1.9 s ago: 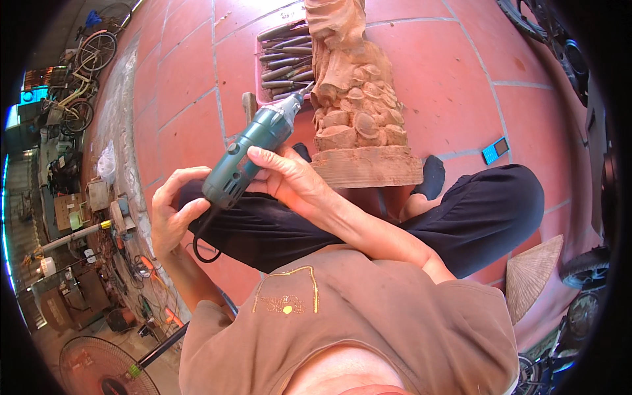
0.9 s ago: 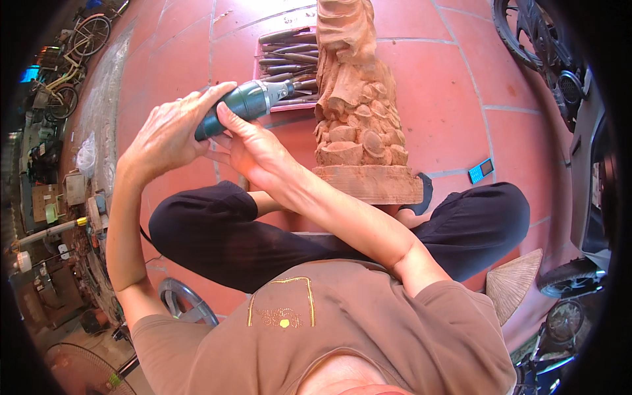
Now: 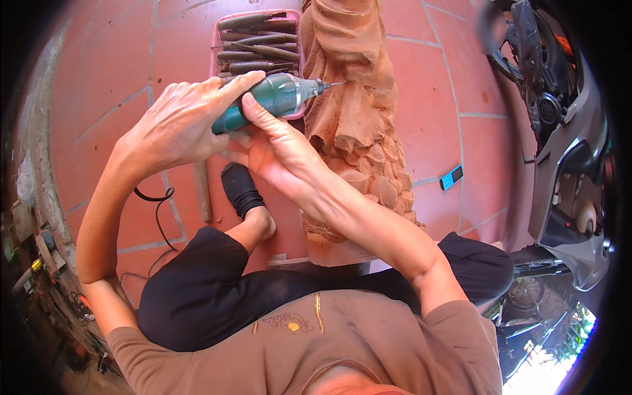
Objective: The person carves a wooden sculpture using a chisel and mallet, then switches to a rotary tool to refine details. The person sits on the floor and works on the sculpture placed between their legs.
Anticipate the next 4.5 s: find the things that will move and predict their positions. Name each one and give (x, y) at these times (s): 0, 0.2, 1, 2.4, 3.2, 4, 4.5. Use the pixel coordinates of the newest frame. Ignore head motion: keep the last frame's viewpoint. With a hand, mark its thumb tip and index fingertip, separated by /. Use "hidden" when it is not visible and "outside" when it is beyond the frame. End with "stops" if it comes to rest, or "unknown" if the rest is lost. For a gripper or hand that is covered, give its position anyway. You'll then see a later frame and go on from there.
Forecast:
green rotary tool: (267, 100) (269, 97) (277, 81) (266, 85) (274, 80) (282, 79) (270, 85)
left hand: (229, 138)/(259, 69) (233, 136)/(261, 70) (231, 118)/(272, 51) (235, 126)/(255, 59) (245, 118)/(267, 53) (250, 121)/(276, 51) (242, 123)/(260, 59)
right hand: (251, 96)/(232, 96) (254, 95)/(236, 95) (259, 83)/(248, 80) (248, 88)/(235, 86) (257, 83)/(246, 79) (263, 82)/(255, 78) (253, 86)/(241, 83)

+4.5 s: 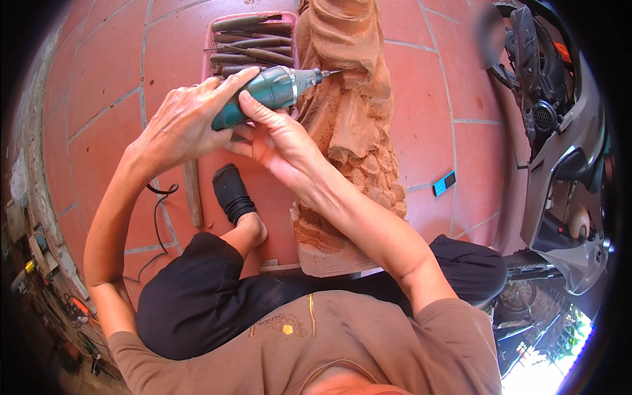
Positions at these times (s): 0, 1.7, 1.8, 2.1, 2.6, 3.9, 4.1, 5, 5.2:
green rotary tool: (263, 93) (248, 112) (243, 115) (225, 144) (220, 151) (260, 121) (268, 106) (272, 100) (269, 100)
left hand: (234, 131)/(253, 66) (224, 149)/(232, 87) (223, 154)/(224, 91) (223, 184)/(193, 125) (218, 192)/(191, 134) (229, 158)/(239, 86) (233, 137)/(257, 67) (233, 129)/(256, 68) (230, 132)/(252, 69)
right hand: (245, 94)/(234, 90) (240, 133)/(236, 120) (239, 144)/(237, 128) (357, 69)/(371, 47) (364, 63)/(361, 49) (267, 110)/(253, 108) (279, 97)/(266, 92) (280, 88)/(272, 86) (276, 88)/(268, 87)

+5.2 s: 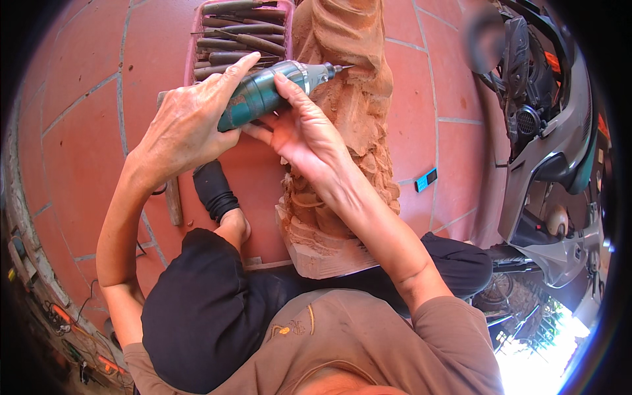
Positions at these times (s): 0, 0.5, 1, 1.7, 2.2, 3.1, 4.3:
green rotary tool: (269, 91) (258, 99) (274, 91) (267, 90) (257, 98) (261, 114) (255, 125)
left hand: (221, 125)/(253, 55) (224, 135)/(229, 72) (231, 125)/(235, 74) (226, 121)/(227, 74) (222, 130)/(221, 84) (228, 148)/(225, 102) (223, 166)/(228, 105)
right hand: (279, 78)/(267, 76) (271, 84)/(256, 82) (288, 82)/(278, 74) (281, 78)/(269, 71) (271, 83)/(258, 79) (271, 100)/(262, 97) (274, 110)/(262, 105)

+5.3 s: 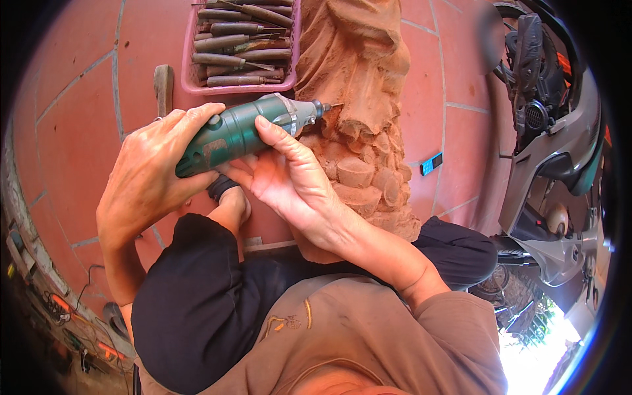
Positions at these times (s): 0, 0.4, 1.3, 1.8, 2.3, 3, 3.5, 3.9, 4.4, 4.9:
green rotary tool: (245, 130) (235, 142) (257, 85) (246, 110) (244, 137) (260, 162) (250, 148) (257, 149) (249, 161) (239, 84)
left hand: (202, 169)/(218, 105) (190, 175)/(211, 110) (211, 119)/(236, 56) (201, 147)/(223, 83) (201, 173)/(220, 111) (212, 192)/(234, 139) (190, 189)/(223, 118) (207, 180)/(233, 123) (202, 198)/(228, 138) (194, 114)/(215, 58)
right hand: (264, 121)/(246, 113) (259, 133)/(241, 121) (281, 68)/(262, 62) (268, 98)/(251, 90) (275, 126)/(247, 116) (300, 156)/(259, 134) (293, 134)/(248, 116) (301, 138)/(262, 124) (288, 153)/(251, 138) (261, 70)/(242, 66)

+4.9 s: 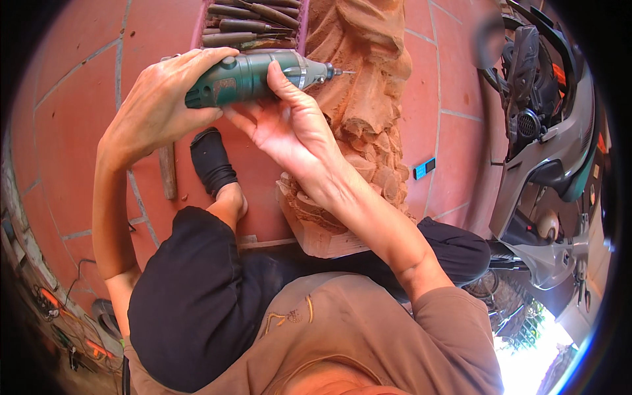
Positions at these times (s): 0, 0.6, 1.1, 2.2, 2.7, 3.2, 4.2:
green rotary tool: (254, 77) (267, 60) (272, 63) (249, 108) (265, 67) (261, 80) (253, 115)
left hand: (206, 103)/(233, 50) (223, 86)/(250, 33) (221, 84)/(257, 34) (197, 132)/(229, 77) (214, 89)/(250, 37) (210, 104)/(243, 52) (199, 142)/(238, 80)
right hand: (277, 65)/(257, 61) (294, 47)/(275, 46) (302, 50)/(278, 45) (282, 98)/(255, 91) (300, 51)/(273, 50) (294, 67)/(267, 62) (287, 105)/(254, 97)

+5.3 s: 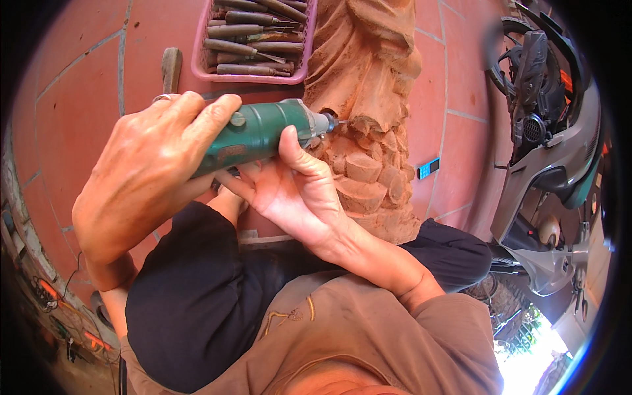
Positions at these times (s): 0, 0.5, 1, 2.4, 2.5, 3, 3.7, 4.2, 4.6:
green rotary tool: (252, 133) (256, 69) (273, 54) (244, 113) (242, 95) (258, 58) (268, 54) (260, 66) (253, 75)
left hand: (196, 166)/(231, 100) (203, 99)/(238, 40) (220, 78)/(257, 25) (198, 140)/(225, 82) (196, 127)/(221, 65) (217, 90)/(235, 34) (229, 85)/(244, 32) (220, 98)/(237, 44) (213, 109)/(232, 52)
right hand: (293, 126)/(252, 115) (292, 57)/(260, 51) (305, 40)/(281, 39) (276, 103)/(251, 97) (272, 84)/(246, 81) (283, 41)/(263, 43) (291, 36)/(273, 38) (282, 47)/(263, 50) (276, 56)/(258, 59)

